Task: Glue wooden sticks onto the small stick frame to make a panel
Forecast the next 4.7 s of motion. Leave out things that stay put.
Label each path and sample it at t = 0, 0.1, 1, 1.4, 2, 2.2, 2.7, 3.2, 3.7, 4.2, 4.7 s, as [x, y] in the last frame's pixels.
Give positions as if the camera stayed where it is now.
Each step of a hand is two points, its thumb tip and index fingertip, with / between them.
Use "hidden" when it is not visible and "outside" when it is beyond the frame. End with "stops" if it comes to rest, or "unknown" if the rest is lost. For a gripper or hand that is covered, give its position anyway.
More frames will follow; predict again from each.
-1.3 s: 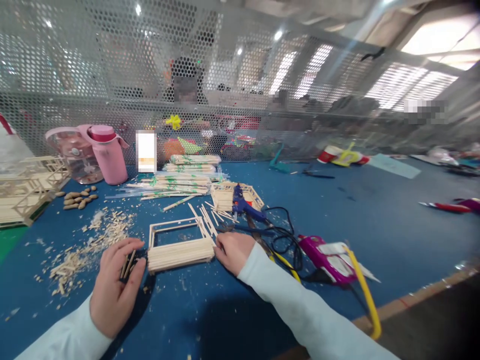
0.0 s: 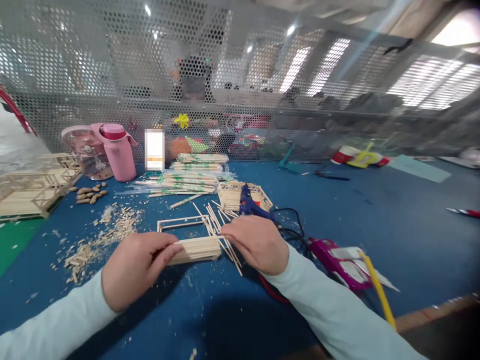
blue-handled cutting pliers: hidden hidden hidden hidden hidden hidden hidden [248, 244] [263, 194] [260, 215] [227, 217]
thin wooden stick: [197, 239] [196, 222] [186, 237] [189, 237] [188, 237] [208, 227] [211, 227] [204, 215] [232, 241] [249, 267] [196, 200]
left hand: [177, 244]/[178, 252] [149, 224]/[151, 231] [161, 237]/[157, 231] [161, 239]/[157, 232] [156, 221]/[156, 212] [204, 226]/[203, 224] [208, 227]/[207, 235] [199, 219]/[201, 227] [222, 240]/[227, 256] [239, 263]/[244, 286] [195, 204]/[198, 216]
right hand: [227, 230]/[219, 229] [231, 224]/[223, 225] [218, 230]/[211, 235] [220, 232]/[216, 236] [217, 230]/[214, 236] [220, 225]/[216, 229] [234, 216]/[228, 212] [252, 235]/[251, 226] [295, 195]/[291, 195] [251, 290]/[208, 228] [249, 239]/[224, 207]

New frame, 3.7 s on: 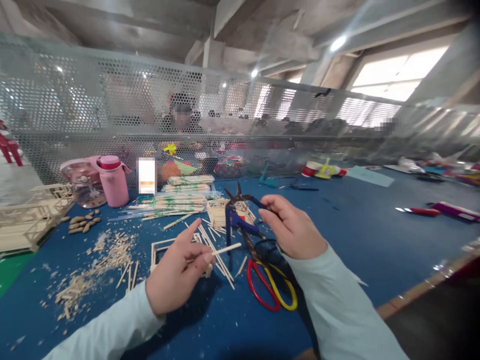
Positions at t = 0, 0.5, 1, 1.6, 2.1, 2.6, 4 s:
blue-handled cutting pliers: [240, 210] [235, 226] [215, 233] [210, 236] [208, 243] [202, 244] [228, 253]
thin wooden stick: [217, 252] [231, 271] [186, 219] [191, 226] [195, 234] [192, 237] [138, 268]
left hand: [209, 251]/[215, 266] [223, 269]/[229, 289] [185, 223]/[189, 234] [191, 229]/[195, 238] [199, 240]/[202, 249] [195, 235]/[194, 258] [138, 267]/[145, 255]
right hand: [262, 209]/[259, 209] [231, 286]/[197, 241] [235, 251]/[211, 224] [231, 258]/[206, 229] [221, 261]/[204, 238] [216, 253]/[207, 234] [245, 228]/[239, 215]

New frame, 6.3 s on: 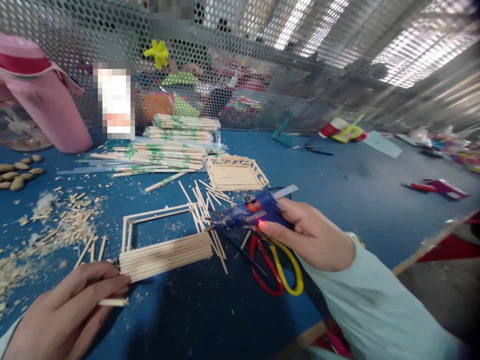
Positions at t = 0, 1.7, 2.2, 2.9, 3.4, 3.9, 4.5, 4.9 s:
blue hot glue gun: [255, 212] [235, 196] [160, 217] [164, 218] [248, 180] [242, 185] stops
thin wooden stick: hidden [113, 304] [115, 305] [116, 305] [114, 311] [191, 264] [168, 236] [160, 241]
right hand: [258, 219]/[257, 222] [241, 204]/[233, 207] [165, 221]/[166, 218] [172, 221]/[168, 214] [251, 185]/[243, 170] [231, 239]/[220, 227] [211, 227]/[206, 228] [202, 228]/[197, 230]

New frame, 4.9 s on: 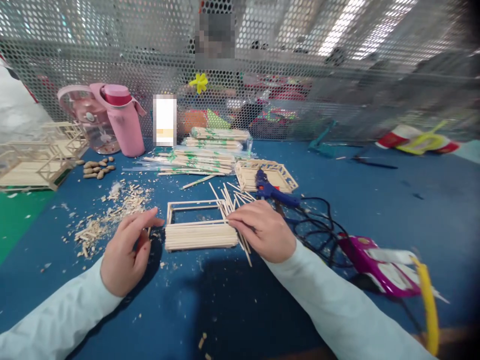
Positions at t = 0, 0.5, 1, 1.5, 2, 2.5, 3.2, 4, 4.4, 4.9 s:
thin wooden stick: hidden hidden hidden hidden hidden hidden hidden [234, 229] [236, 190] [207, 214]
left hand: [143, 234]/[158, 206] [155, 237]/[172, 215] [188, 246]/[206, 232] [186, 249]/[203, 232] [156, 230]/[152, 233] [154, 240]/[157, 231] [167, 263]/[166, 224] [152, 239]/[153, 233] [151, 230]/[154, 229] [158, 223]/[155, 211]
right hand: [231, 219]/[227, 221] [234, 219]/[226, 221] [243, 223]/[234, 219] [237, 228]/[226, 219] [243, 219]/[245, 227] [259, 220]/[244, 224] [247, 227]/[238, 223] [239, 235]/[240, 239] [250, 223]/[248, 228] [246, 217]/[238, 221]

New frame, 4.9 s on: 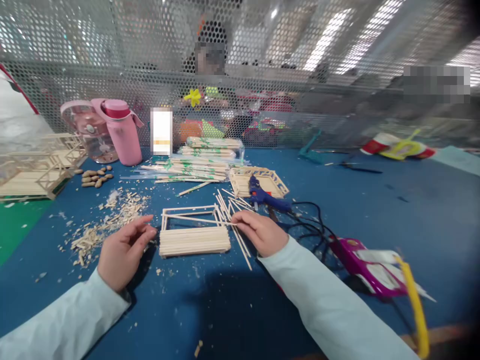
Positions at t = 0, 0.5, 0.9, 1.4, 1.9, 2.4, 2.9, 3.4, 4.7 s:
thin wooden stick: [203, 220] [199, 226] [199, 227] [196, 228] [196, 227] [201, 227] [209, 227] [207, 226] [204, 227]
left hand: [155, 229]/[151, 217] [155, 233]/[160, 228] [163, 234]/[161, 231] [164, 234]/[160, 231] [154, 237]/[162, 232] [182, 244]/[190, 227] [197, 253]/[209, 236] [202, 249]/[211, 235] [201, 250]/[212, 235]
right hand: [239, 222]/[232, 226] [239, 221]/[232, 225] [238, 224]/[231, 226] [230, 226]/[225, 227] [231, 222]/[225, 227] [231, 223]/[225, 227] [254, 215]/[243, 207] [247, 212]/[237, 218] [232, 223]/[223, 227]

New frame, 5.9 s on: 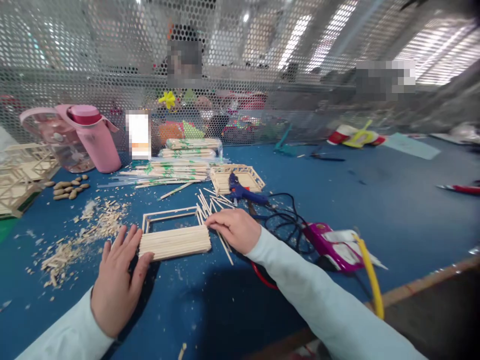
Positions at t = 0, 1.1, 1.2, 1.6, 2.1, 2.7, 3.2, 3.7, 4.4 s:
blue-handled cutting pliers: [226, 223] [226, 223] [226, 223] [226, 223] [253, 204] [227, 195] [199, 197] [193, 208] [186, 203]
thin wooden stick: [176, 230] [196, 233] [196, 234] [191, 220] [198, 220] [212, 234] [162, 183] [177, 196] [169, 199]
left hand: [145, 254]/[146, 230] [196, 235]/[195, 239] [195, 237]/[197, 241] [188, 229]/[189, 231] [190, 229]/[198, 235] [198, 235]/[209, 251] [159, 193]/[167, 203] [170, 207]/[174, 228] [171, 205]/[173, 225]
right hand: [211, 222]/[205, 227] [207, 234]/[195, 233] [205, 236]/[195, 235] [226, 220]/[232, 219] [260, 212]/[259, 218] [217, 264]/[186, 216] [215, 215]/[194, 195] [211, 225]/[189, 205] [202, 215]/[191, 199]

